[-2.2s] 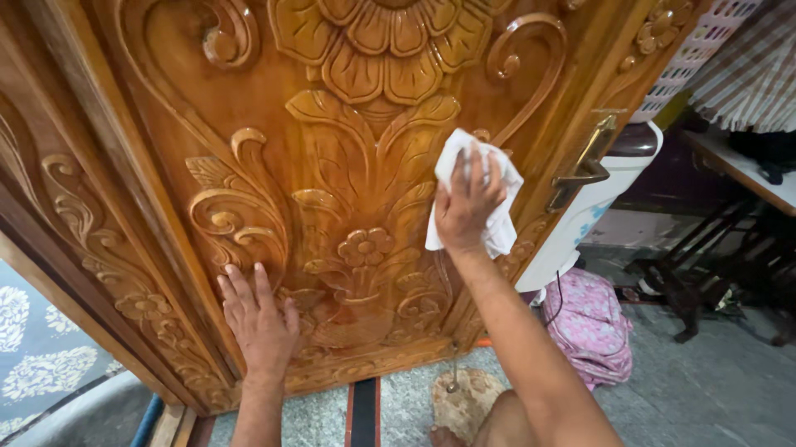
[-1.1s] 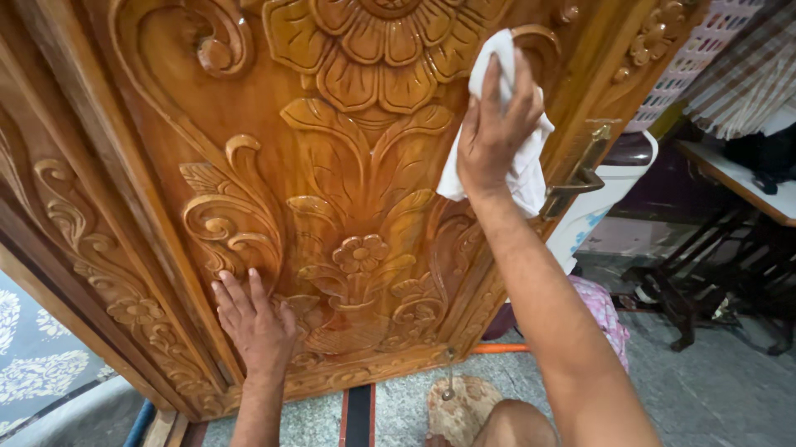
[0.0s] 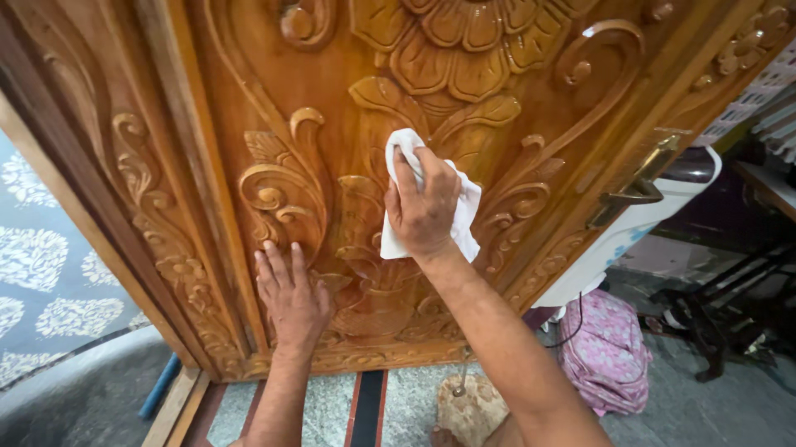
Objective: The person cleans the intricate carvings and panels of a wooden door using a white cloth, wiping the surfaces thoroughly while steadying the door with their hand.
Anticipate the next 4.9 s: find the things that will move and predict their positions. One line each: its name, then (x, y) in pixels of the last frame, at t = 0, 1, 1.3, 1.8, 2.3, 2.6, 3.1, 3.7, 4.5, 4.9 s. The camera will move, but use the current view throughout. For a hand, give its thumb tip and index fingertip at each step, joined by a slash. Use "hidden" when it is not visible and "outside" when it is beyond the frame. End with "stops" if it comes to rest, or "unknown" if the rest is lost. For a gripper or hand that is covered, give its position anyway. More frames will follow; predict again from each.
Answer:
white cloth: (433, 201) (397, 141) (386, 183) (389, 321) (398, 364) (413, 345) (296, 171) (317, 187) (322, 166) (381, 133)
left hand: (321, 284)/(294, 244) (321, 286)/(298, 247) (318, 291)/(301, 252) (341, 294)/(319, 263) (418, 348)/(403, 305) (415, 340)/(406, 319) (299, 116)/(223, 99) (377, 176)/(365, 144) (336, 86)/(345, 71) (366, 3)/outside
right hand: (391, 183)/(396, 156) (332, 110)/(321, 65) (330, 166)/(329, 127) (369, 296)/(354, 274) (417, 333)/(417, 328) (419, 326)/(419, 321) (447, 289)/(455, 272) (452, 288)/(462, 266) (454, 288)/(470, 262) (455, 286)/(468, 261)

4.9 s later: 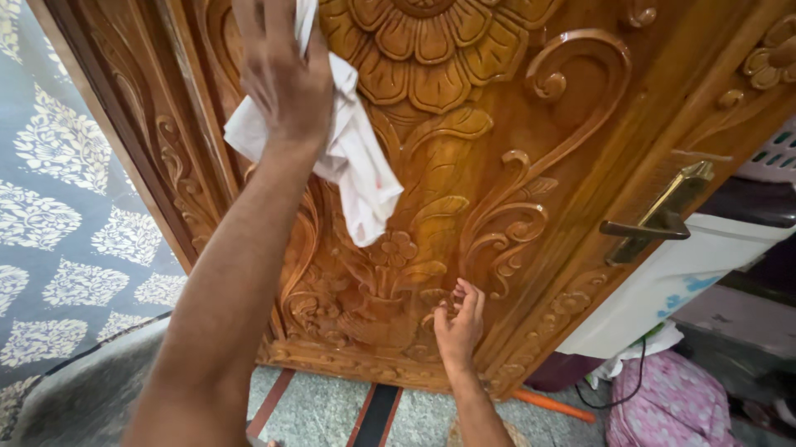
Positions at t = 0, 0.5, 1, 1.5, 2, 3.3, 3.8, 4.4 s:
white cloth: (330, 137) (324, 177) (251, 136) (193, 116) (274, 212) (281, 159) (267, 162) (333, 236)
left hand: (311, 25)/outside (331, 120)/(330, 86) (245, 57)/(250, 44) (223, 22)/(227, 17) (265, 130)/(266, 120) (256, 61)/(258, 46) (243, 84)/(241, 68) (334, 171)/(336, 154)
right hand: (444, 303)/(459, 279) (442, 305)/(458, 281) (441, 307)/(454, 283) (442, 307)/(454, 283) (437, 311)/(448, 286) stops

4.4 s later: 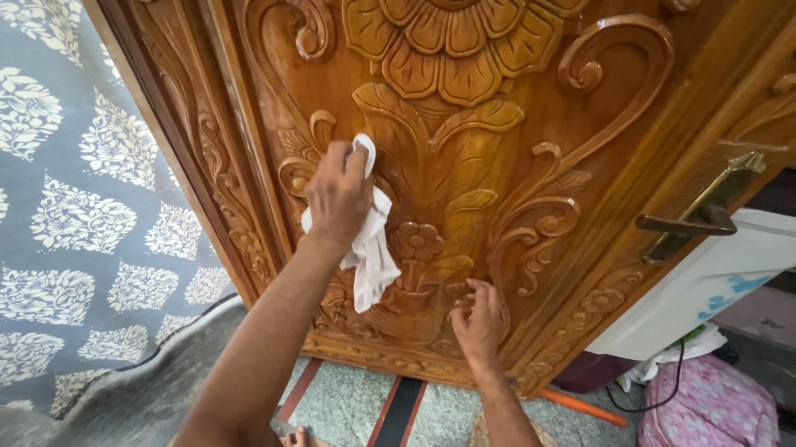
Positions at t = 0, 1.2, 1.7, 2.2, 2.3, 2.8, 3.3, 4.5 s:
white cloth: (361, 230) (399, 278) (403, 371) (403, 358) (400, 371) (437, 303) (461, 165) (486, 174)
left hand: (362, 166)/(364, 150) (390, 221)/(394, 207) (423, 339)/(422, 325) (408, 343)/(410, 330) (402, 341)/(404, 329) (363, 294)/(364, 289) (340, 279)/(341, 275) (341, 285)/(340, 282)
right hand: (461, 306)/(470, 281) (461, 311)/(470, 286) (447, 309)/(450, 289) (409, 357)/(414, 329) (408, 355)/(410, 340) (472, 261)/(479, 256) (394, 137)/(413, 110) (436, 138)/(438, 137)

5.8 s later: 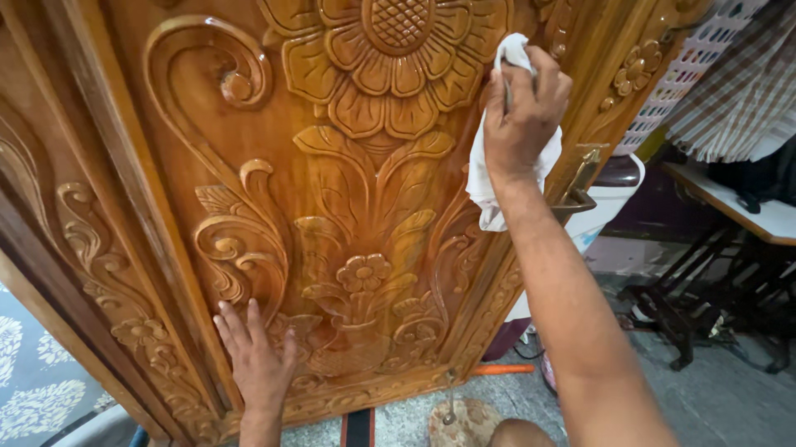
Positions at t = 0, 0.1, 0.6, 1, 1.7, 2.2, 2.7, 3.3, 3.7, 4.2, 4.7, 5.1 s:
white cloth: (507, 143) (509, 145) (530, 123) (520, 146) (510, 192) (541, 133) (520, 159) (503, 185) (483, 178) (514, 185) (468, 319) (391, 373)
left hand: (290, 333)/(252, 302) (290, 334)/(254, 302) (286, 334)/(254, 302) (286, 335)/(259, 304) (286, 345)/(267, 318) (285, 346)/(261, 319) (286, 345)/(265, 323) (287, 343)/(267, 321) (286, 348)/(266, 326) (286, 348)/(266, 323) (289, 341)/(273, 319) (397, 374)/(381, 339)
right hand: (493, 74)/(504, 73) (490, 80)/(499, 78) outside (526, 72)/(537, 35) (534, 132)/(559, 104) (573, 55)/(583, 20) (556, 78)/(565, 59) (528, 126)/(538, 104) (507, 103)/(513, 80) (528, 120)/(529, 105) (459, 254)/(461, 237) (389, 354)/(402, 348)

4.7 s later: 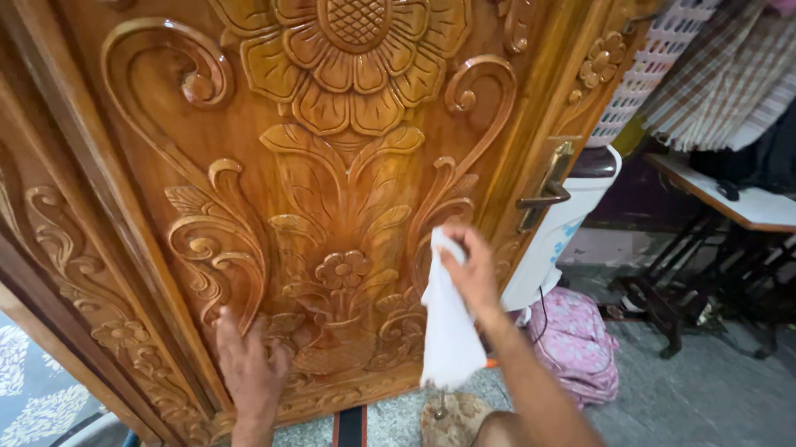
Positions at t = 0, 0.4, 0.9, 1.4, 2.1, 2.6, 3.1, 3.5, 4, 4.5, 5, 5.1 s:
white cloth: (449, 317) (378, 372) (391, 385) (443, 168) (446, 204) (464, 162) (491, 184) (477, 243) (434, 306) (443, 318) (452, 304) (448, 306)
left hand: (278, 341)/(262, 320) (384, 372)/(368, 339) (387, 367)/(380, 359) (443, 116)/(460, 94) (445, 154)/(456, 130) (490, 57)/(504, 48) (528, 107)/(534, 100) (501, 200)/(505, 186) (464, 296)/(461, 289) (466, 292)/(465, 282) (472, 279)/(473, 265) (470, 286)/(471, 273)
right hand: (440, 254)/(442, 237) (376, 354)/(389, 348) (406, 320)/(409, 319) (441, 305)/(453, 292) (434, 308)/(444, 294) (437, 307)/(447, 294) (445, 309)/(454, 295) (452, 305)/(456, 298) (464, 306)/(458, 301) stops

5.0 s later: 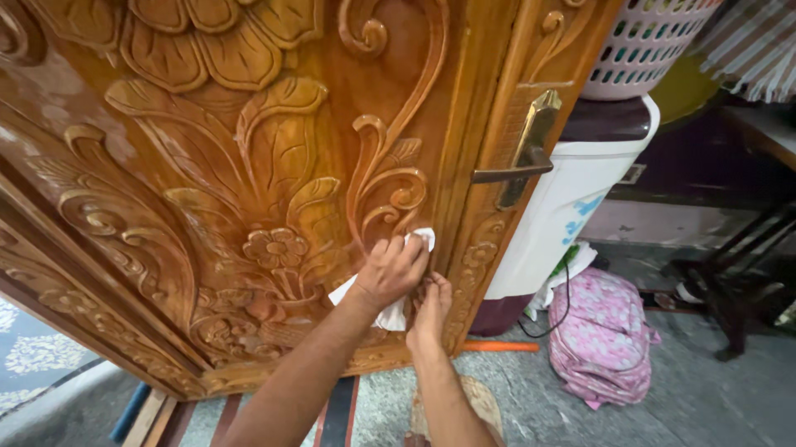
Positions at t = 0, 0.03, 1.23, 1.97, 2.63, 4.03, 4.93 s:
white cloth: (388, 288) (387, 290) (333, 368) (399, 282) (403, 345) (395, 362) (395, 335)
left hand: (415, 260)/(419, 244) (417, 267)/(420, 251) (272, 346)/(277, 331) (214, 319)/(182, 286) (220, 323)/(179, 289) (228, 322)/(191, 289) (221, 326)/(185, 290)
right hand: (430, 282)/(429, 276) (431, 282)/(430, 277) (347, 327)/(350, 310) (373, 270)/(383, 246) (406, 322)/(411, 309) (412, 330)/(419, 330) (415, 303)/(421, 303)

